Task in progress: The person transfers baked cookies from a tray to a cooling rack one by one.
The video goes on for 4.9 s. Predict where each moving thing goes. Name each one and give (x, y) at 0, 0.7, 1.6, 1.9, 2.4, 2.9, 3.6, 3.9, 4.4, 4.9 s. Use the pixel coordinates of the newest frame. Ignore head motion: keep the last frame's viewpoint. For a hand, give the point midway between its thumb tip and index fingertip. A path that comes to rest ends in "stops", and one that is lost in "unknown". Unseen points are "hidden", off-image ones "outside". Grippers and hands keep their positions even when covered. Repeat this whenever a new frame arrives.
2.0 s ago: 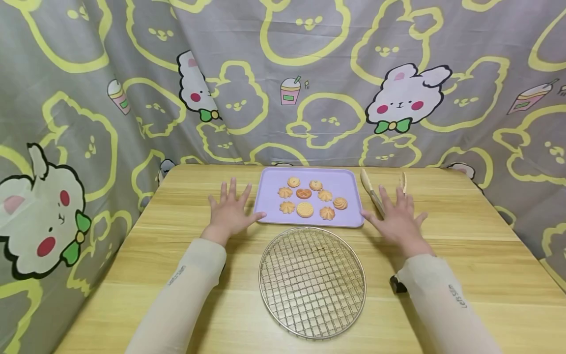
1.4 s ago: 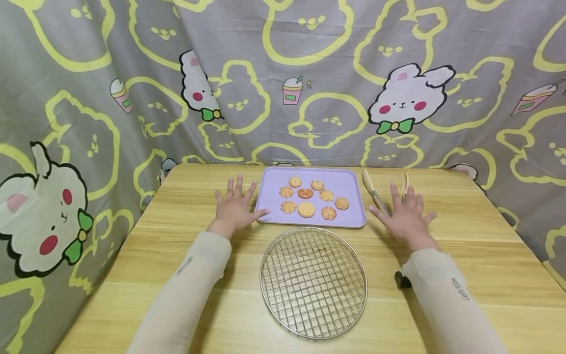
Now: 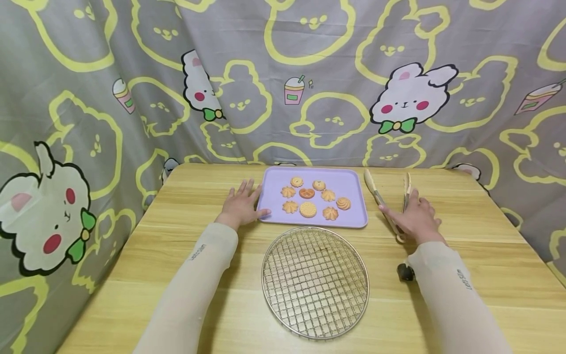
right hand: (402, 197) (399, 203) (397, 209) (398, 210) (402, 208) (409, 205) (411, 198) (406, 197) (398, 202) (391, 208)

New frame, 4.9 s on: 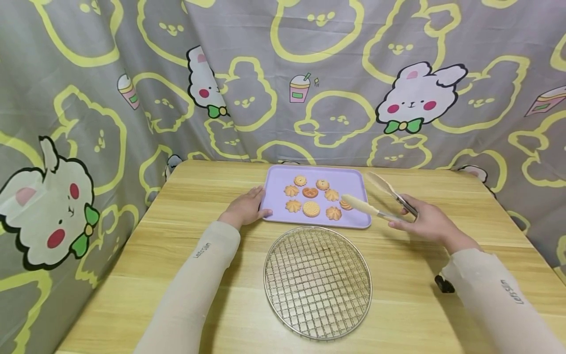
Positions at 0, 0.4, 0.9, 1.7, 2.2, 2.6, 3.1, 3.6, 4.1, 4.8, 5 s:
metal tongs with cream tips: (387, 205) (385, 207) (383, 209) (380, 209) (378, 209) (378, 208) (378, 206) (376, 208) (372, 216) (362, 231) (359, 237)
round swirl cookie: (347, 205) (347, 205) (347, 205) (347, 205) (347, 202) (346, 200) (345, 198) (341, 199) (335, 207) (323, 225) (319, 232)
right hand: (396, 210) (395, 213) (396, 214) (391, 213) (390, 213) (391, 213) (392, 211) (389, 215) (384, 223) (375, 237) (372, 241)

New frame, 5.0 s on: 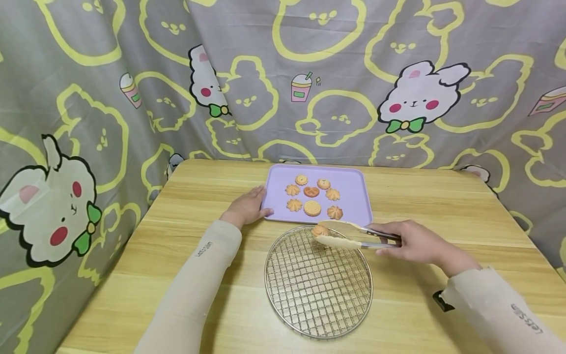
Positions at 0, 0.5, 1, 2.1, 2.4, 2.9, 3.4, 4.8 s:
metal tongs with cream tips: (360, 236) (354, 250) (352, 266) (352, 290) (354, 292) (352, 288) (351, 275) (356, 233)
round swirl cookie: (320, 231) (314, 248) (311, 268) (312, 300) stops
right hand: (374, 241) (369, 255) (368, 270) (368, 291) (367, 293) (366, 289) (364, 278) (367, 238)

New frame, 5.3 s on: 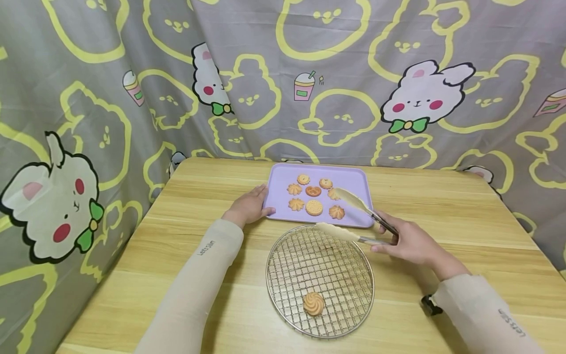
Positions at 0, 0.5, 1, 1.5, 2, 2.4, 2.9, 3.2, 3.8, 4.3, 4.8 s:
metal tongs with cream tips: (362, 224) (365, 219) (367, 216) (368, 215) (367, 216) (366, 215) (366, 215) (365, 216) (362, 214) (357, 219) (347, 232)
flower-shaped cookie: (337, 211) (337, 211) (337, 211) (337, 211) (337, 211) (337, 211) (337, 211) (336, 211) (331, 207) (323, 211) (311, 225)
right hand: (374, 229) (379, 225) (380, 222) (381, 221) (381, 220) (380, 218) (380, 219) (379, 220) (377, 219) (370, 224) (361, 237)

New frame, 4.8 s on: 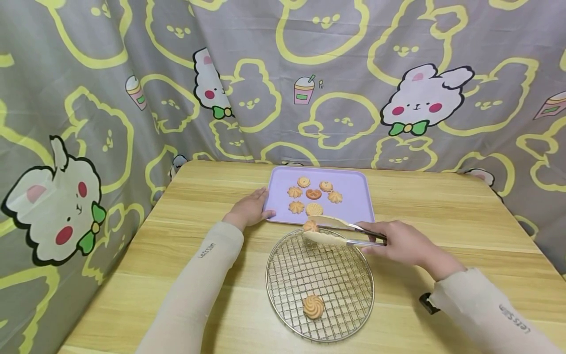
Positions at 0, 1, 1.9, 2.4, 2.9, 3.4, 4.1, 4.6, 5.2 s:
metal tongs with cream tips: (347, 234) (329, 262) (322, 275) (321, 278) (321, 278) (320, 273) (320, 261) (322, 245) (329, 230)
flower-shaped cookie: (310, 227) (293, 264) (287, 284) (287, 290) stops
right hand: (361, 239) (345, 264) (336, 275) (335, 278) (335, 279) (333, 273) (332, 260) (334, 246) (342, 232)

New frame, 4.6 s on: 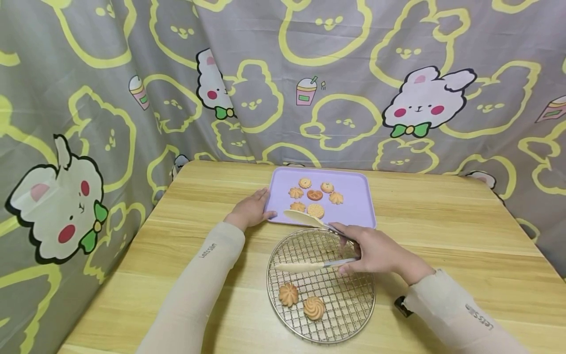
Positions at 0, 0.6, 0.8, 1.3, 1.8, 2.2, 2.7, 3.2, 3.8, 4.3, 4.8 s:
metal tongs with cream tips: (324, 246) (331, 231) (334, 227) (338, 219) (340, 215) (341, 216) (341, 215) (342, 216) (346, 215) (352, 221) (358, 232)
flat round yellow cookie: (316, 211) (316, 211) (316, 211) (316, 211) (316, 211) (316, 211) (316, 209) (317, 209) (318, 205) (321, 210) (324, 223)
right hand: (335, 247) (343, 233) (345, 230) (351, 224) (353, 219) (354, 219) (354, 219) (355, 220) (359, 220) (365, 227) (372, 238)

